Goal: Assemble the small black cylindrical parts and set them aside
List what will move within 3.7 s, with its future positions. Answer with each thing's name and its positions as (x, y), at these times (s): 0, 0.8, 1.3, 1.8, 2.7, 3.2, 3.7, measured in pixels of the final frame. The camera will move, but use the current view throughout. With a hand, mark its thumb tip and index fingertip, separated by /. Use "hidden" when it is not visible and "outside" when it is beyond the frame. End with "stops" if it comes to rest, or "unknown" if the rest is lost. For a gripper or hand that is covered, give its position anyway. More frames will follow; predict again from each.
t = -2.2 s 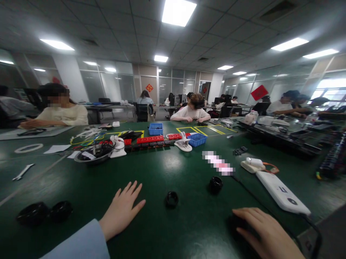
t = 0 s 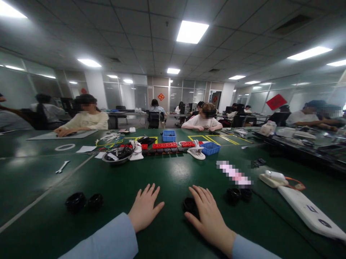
small black cylindrical ring: (189, 206) (191, 203) (202, 192) (267, 174) (248, 189) (245, 189) hidden
right hand: (188, 212)/(189, 189) (187, 209)/(186, 198) (201, 195)/(202, 184) (272, 171)/(278, 175) (242, 187)/(244, 184) (249, 182)/(248, 178) (197, 234)/(189, 210)

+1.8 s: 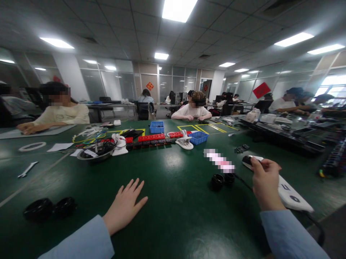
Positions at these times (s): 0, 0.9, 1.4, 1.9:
small black cylindrical ring: (249, 160) (231, 175) (228, 176) hidden
right hand: (253, 158)/(259, 161) (226, 174)/(228, 171) (232, 170)/(232, 165) (179, 227)/(171, 205)

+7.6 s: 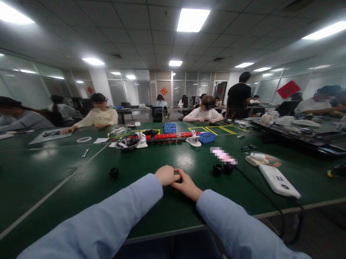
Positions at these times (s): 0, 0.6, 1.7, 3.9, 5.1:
wide black cylindrical part: hidden (173, 186) (164, 183) (163, 185) (168, 179)
left hand: (178, 177)/(175, 175) (175, 196)/(174, 185) (171, 187)/(171, 184) (169, 192)/(168, 186) unknown
right hand: (170, 184)/(171, 173) (171, 190)/(169, 181) (164, 177)/(168, 180) (165, 193)/(166, 191) (165, 182)/(170, 177)

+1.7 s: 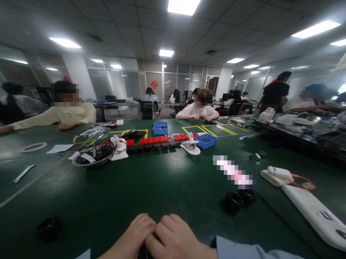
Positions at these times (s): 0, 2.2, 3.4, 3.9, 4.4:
wide black cylindrical part: (145, 252) (142, 255) (153, 254) (155, 250) (147, 249)
left hand: (160, 257)/(159, 245) outside/(154, 254) unknown
right hand: (144, 246)/(153, 241) outside outside/(156, 242) outside/(149, 245) outside

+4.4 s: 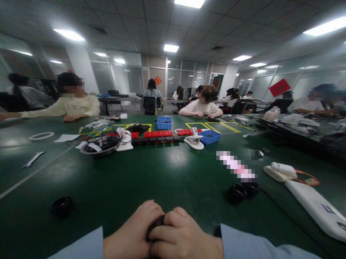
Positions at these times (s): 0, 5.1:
wide black cylindrical part: (155, 228) (162, 232)
left hand: (160, 244)/(162, 232) (163, 255)/(165, 229)
right hand: outside/(153, 250) (158, 242)/(168, 228)

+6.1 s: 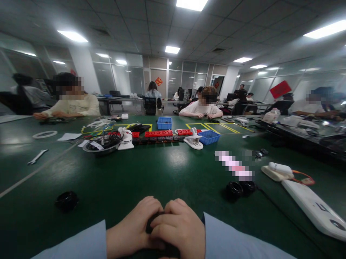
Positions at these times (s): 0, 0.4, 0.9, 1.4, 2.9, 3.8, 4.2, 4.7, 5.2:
wide black cylindrical part: (155, 222) (159, 225) (160, 221) (160, 217) (161, 216) (158, 221) (155, 216) (159, 217) (162, 217)
left hand: (164, 246)/(161, 223) (163, 245)/(160, 223) (165, 238)/(158, 219) (163, 229)/(161, 215) (165, 234)/(158, 217) (160, 230)/(159, 216) (161, 228)/(156, 219) (165, 237)/(158, 217) (164, 237)/(158, 216)
right hand: (149, 258)/(154, 241) outside/(175, 251) (156, 216)/(166, 199) (158, 222)/(158, 210) (157, 227)/(162, 204) (163, 233)/(150, 222) (155, 243)/(156, 242) (163, 210)/(176, 225) (162, 215)/(164, 199)

